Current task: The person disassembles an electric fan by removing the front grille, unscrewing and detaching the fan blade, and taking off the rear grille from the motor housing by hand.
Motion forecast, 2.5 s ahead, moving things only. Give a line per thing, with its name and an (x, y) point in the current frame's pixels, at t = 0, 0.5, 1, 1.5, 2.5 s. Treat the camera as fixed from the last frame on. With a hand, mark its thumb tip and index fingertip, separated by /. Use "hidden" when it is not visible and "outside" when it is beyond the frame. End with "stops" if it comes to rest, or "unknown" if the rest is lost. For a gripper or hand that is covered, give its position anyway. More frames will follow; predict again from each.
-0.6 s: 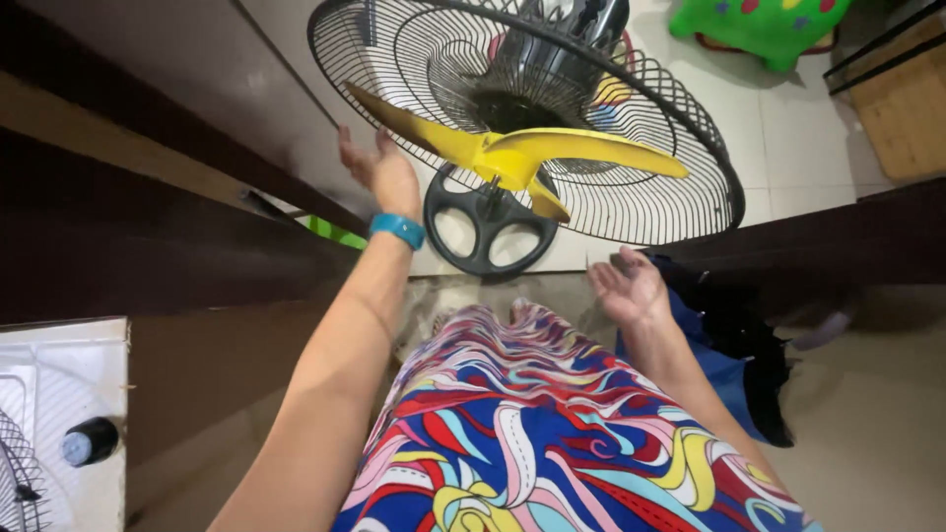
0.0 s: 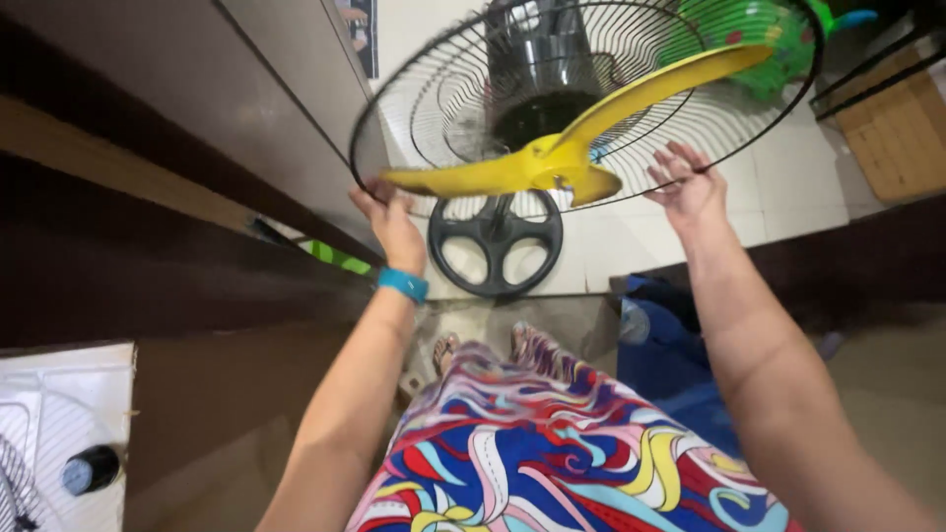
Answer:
black electric stand fan with yellow blade: (550, 130) (575, 143) (552, 125) (562, 120) (560, 130)
left hand: (400, 202)/(354, 187) (476, 235)/(420, 227) (529, 240)/(528, 224) (575, 122)/(565, 156) (564, 146)/(570, 155)
right hand: (676, 159)/(672, 144) (685, 129)/(702, 108) (609, 135)/(604, 119) (624, 125)/(588, 113) (575, 147)/(574, 139)

